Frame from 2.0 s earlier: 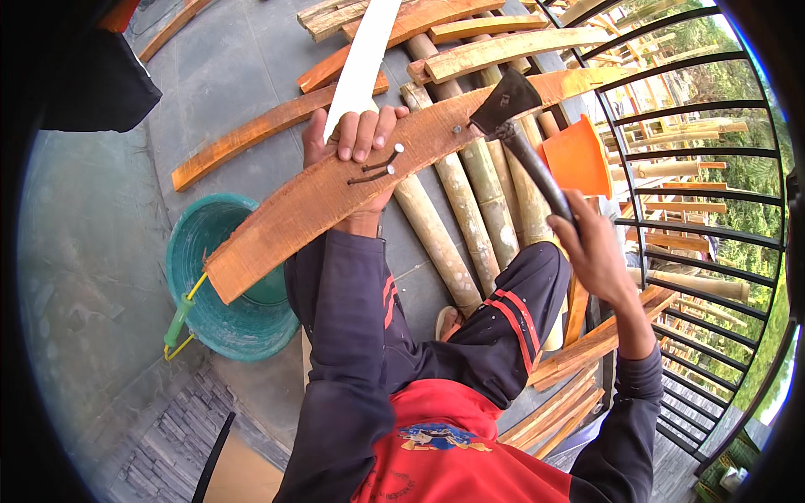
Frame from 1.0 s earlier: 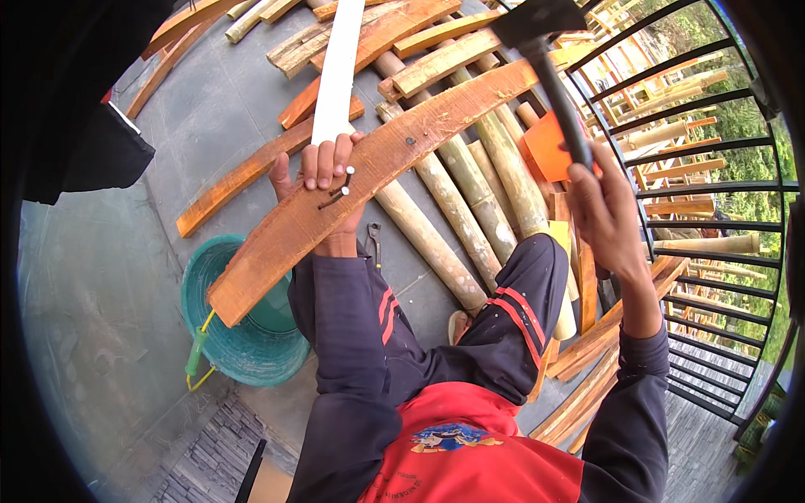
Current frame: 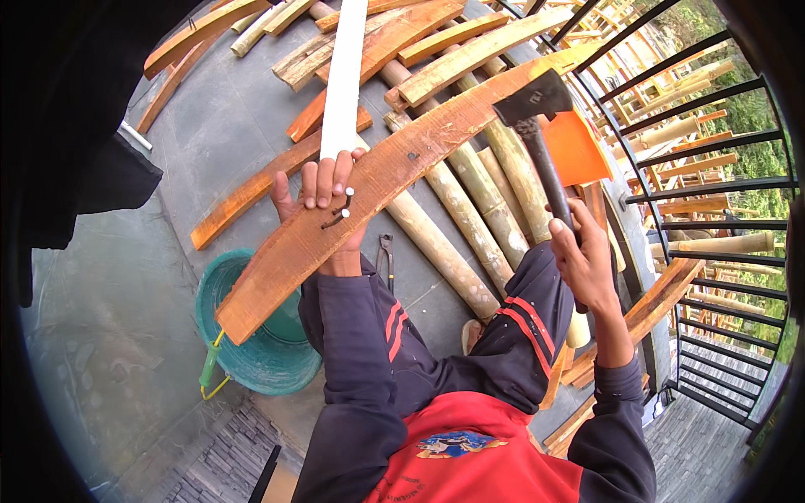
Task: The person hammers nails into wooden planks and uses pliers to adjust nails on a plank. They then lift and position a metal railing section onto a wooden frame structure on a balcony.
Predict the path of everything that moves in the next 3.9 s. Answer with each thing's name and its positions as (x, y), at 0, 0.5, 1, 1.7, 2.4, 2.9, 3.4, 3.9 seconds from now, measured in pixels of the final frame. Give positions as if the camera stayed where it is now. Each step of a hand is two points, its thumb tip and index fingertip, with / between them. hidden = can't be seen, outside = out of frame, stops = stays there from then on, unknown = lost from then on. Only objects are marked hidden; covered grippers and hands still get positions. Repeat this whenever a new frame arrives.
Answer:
long wooden plank with nails: (425, 141) (454, 123) (473, 89) (488, 82) (510, 83) (526, 72) (503, 70) (489, 61)
black hatchet hammer: (541, 157) (581, 268) (543, 312) (521, 336) (546, 336) stops
left hand: (274, 170)/(304, 206) (271, 173)/(292, 213) (263, 176)/(270, 190) (274, 192)/(291, 170) (351, 266)/(341, 222) (290, 247)/(275, 189) (273, 242)/(270, 190) (253, 229)/(268, 212)
right hand: (551, 224)/(551, 214) (580, 300)/(590, 295) (537, 346)/(549, 338) (509, 364)/(522, 356) (511, 300)/(539, 279) (506, 290)/(534, 271) (506, 289)/(532, 270) (504, 296)/(532, 276)

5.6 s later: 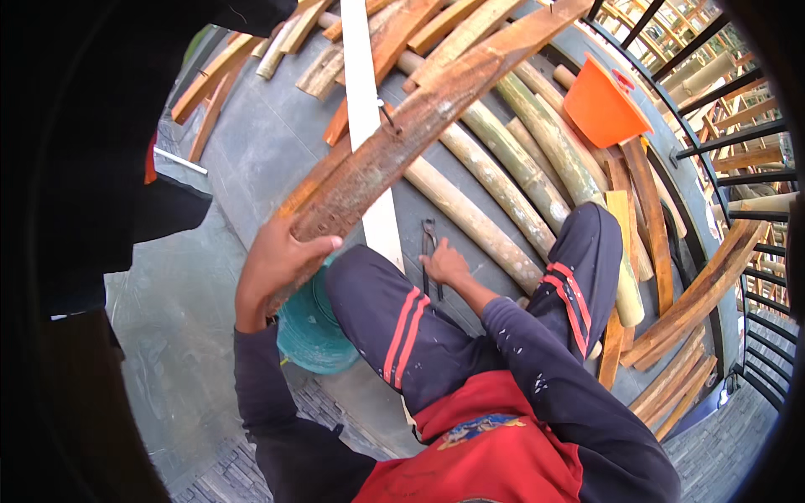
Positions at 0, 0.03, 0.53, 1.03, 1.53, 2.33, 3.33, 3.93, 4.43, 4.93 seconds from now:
long wooden plank with nails: (440, 103) (443, 101) (440, 107) (430, 112) (419, 121) (395, 146) (394, 146) (353, 186) (335, 198) (335, 201)
black pliers with yellow bands: (430, 251) (431, 251) (442, 255) (515, 216) (476, 104) (430, 83) (431, 90) (463, 63) (453, 62) (454, 69)
left hand: (340, 250)/(326, 233) (339, 245)/(323, 230) (349, 241)/(328, 229) (351, 242)/(327, 232) (351, 239)/(325, 228) (356, 235)/(329, 221) (356, 235)/(326, 225) (358, 226)/(328, 214) (341, 226)/(329, 222) (331, 230)/(323, 224)
right hand: (427, 269)/(448, 253) (421, 264)/(444, 247) (437, 264)/(449, 249) (533, 265)/(519, 227) (548, 92)/(490, 67) (496, 37)/(464, 34) (495, 60)/(497, 53) (508, 6)/(473, 23) outside (492, 33)/(493, 23)

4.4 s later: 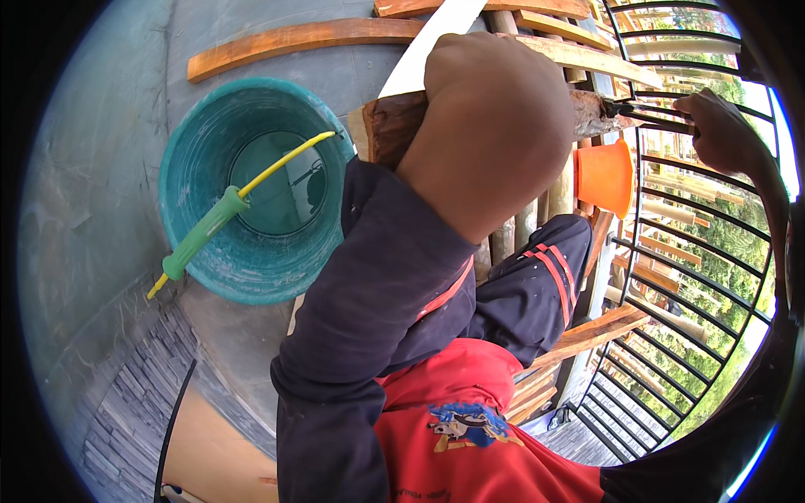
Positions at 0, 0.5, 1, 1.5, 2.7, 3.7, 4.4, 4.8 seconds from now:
long wooden plank with nails: (589, 113) (581, 113) (588, 110) (593, 101) (603, 102) (592, 99) (617, 107) (618, 112)
black pliers with yellow bands: (650, 116) (642, 116) (640, 127) (638, 134) (628, 134) (623, 127) (621, 142) (603, 145)
left hand: (525, 122)/(516, 106) (506, 113)/(507, 100) (526, 138)/(492, 98) (524, 144)/(497, 108) (516, 127)/(496, 122) (518, 150)/(480, 114) (523, 140)/(510, 101) (507, 131)/(493, 83)
right hand: (700, 120)/(682, 105) (674, 131)/(675, 125) (676, 140)/(669, 129) (674, 148)/(665, 139) (659, 146)/(653, 142) (659, 147)/(660, 152) (646, 167)/(644, 159) (630, 184)/(628, 168)

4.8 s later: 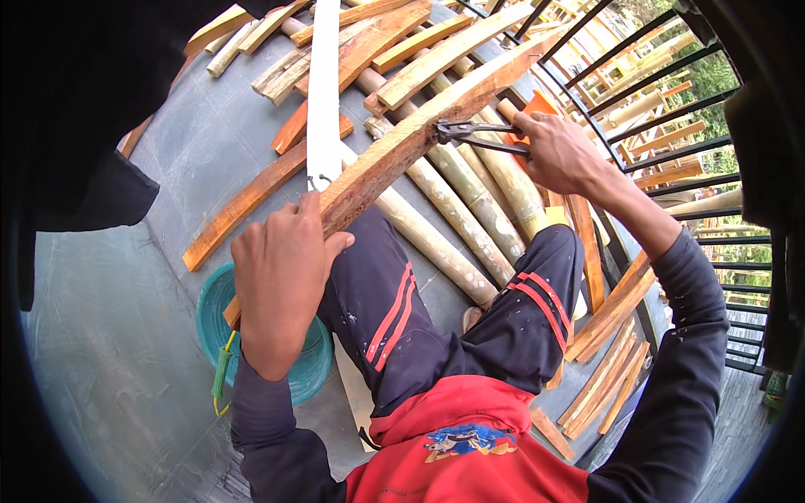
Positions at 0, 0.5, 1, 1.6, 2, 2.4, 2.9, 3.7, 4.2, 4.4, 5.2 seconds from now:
long wooden plank with nails: (434, 121) (447, 116) (454, 120) (453, 119) (452, 120) (452, 114) (481, 78) (449, 106) (450, 103) (446, 106) (462, 88)
black pliers with yellow bands: (484, 136) (484, 197) (487, 192) (492, 180) (486, 181) (459, 180) (470, 179) (447, 187) (455, 183) (449, 186) (419, 196)
left hand: (341, 240)/(305, 220) (330, 250)/(303, 210) (331, 249)/(313, 213) (330, 248)/(312, 210) (337, 251)/(306, 223) (334, 247)/(296, 237) (324, 255)/(287, 245) (332, 237)/(291, 249) (334, 245)/(286, 228) (313, 267)/(291, 234) (306, 266)/(281, 228)
right hand: (537, 149)/(526, 134) (525, 218)/(514, 194) (506, 225)/(476, 204) (509, 213)/(489, 200) (495, 212)/(487, 209) (470, 217)/(470, 208) (469, 212)/(460, 211) (457, 220)/(445, 210) (462, 222)/(454, 213) (458, 222)/(448, 212) (420, 224)/(401, 192)

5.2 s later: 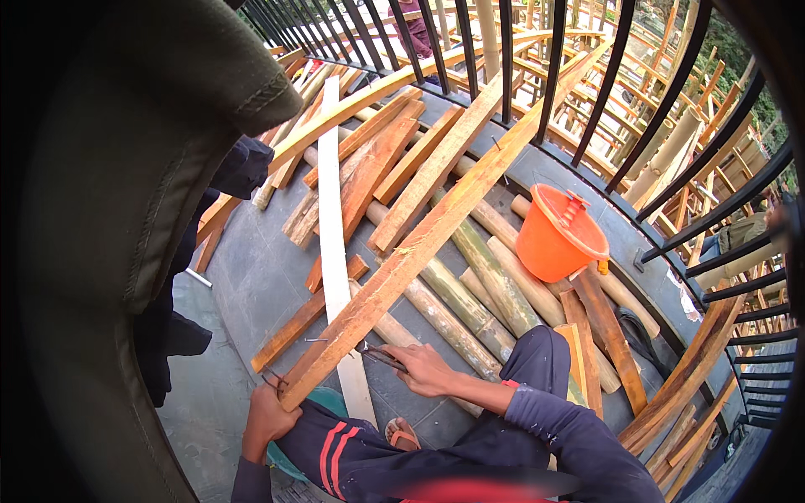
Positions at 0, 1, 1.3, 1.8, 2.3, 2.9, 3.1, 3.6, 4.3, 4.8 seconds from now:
long wooden plank with nails: (440, 226) (447, 212) (448, 208) (440, 211) (440, 202) (440, 201) (440, 202) (440, 213) (470, 196) (497, 164)
black pliers with yellow bands: (387, 360) (558, 344) (600, 360) (593, 410) (586, 468) (571, 471) stops
left hand: (300, 409)/(285, 382) (303, 396)/(281, 371) (298, 393)/(277, 369) (298, 391)/(276, 368) (298, 379)/(273, 357) (299, 382)/(274, 358) (298, 384)/(275, 362) (293, 386)/(277, 368) (295, 397)/(276, 379) (286, 390)/(266, 377)
right hand: (404, 373)/(386, 347) (555, 328)/(556, 322) (593, 353)/(598, 339) (572, 429)/(588, 408) (560, 473)/(588, 468) (545, 467)/(559, 461) (537, 443)/(540, 435) (521, 421)/(563, 404) (508, 457)/(556, 439) outside

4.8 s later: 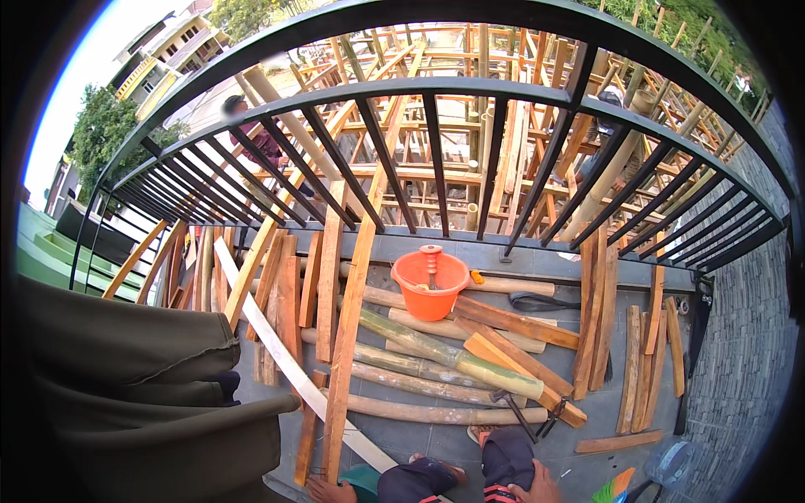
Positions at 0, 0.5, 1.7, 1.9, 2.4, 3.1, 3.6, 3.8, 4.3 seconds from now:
left hand: (329, 477)/(313, 477) outside/(416, 502) outside outside outside/(378, 493) (378, 348)/(356, 328) (407, 55)/(396, 56) (407, 59)/(401, 66) (398, 72)/(392, 81)
right hand: (508, 490)/(534, 466) (588, 322)/(600, 286) (504, 68)/(533, 36) (521, 67)/(545, 37) (529, 69)/(542, 32) (529, 70)/(545, 35) (557, 66)/(568, 82) (566, 87)/(575, 107) (567, 86)/(570, 120)

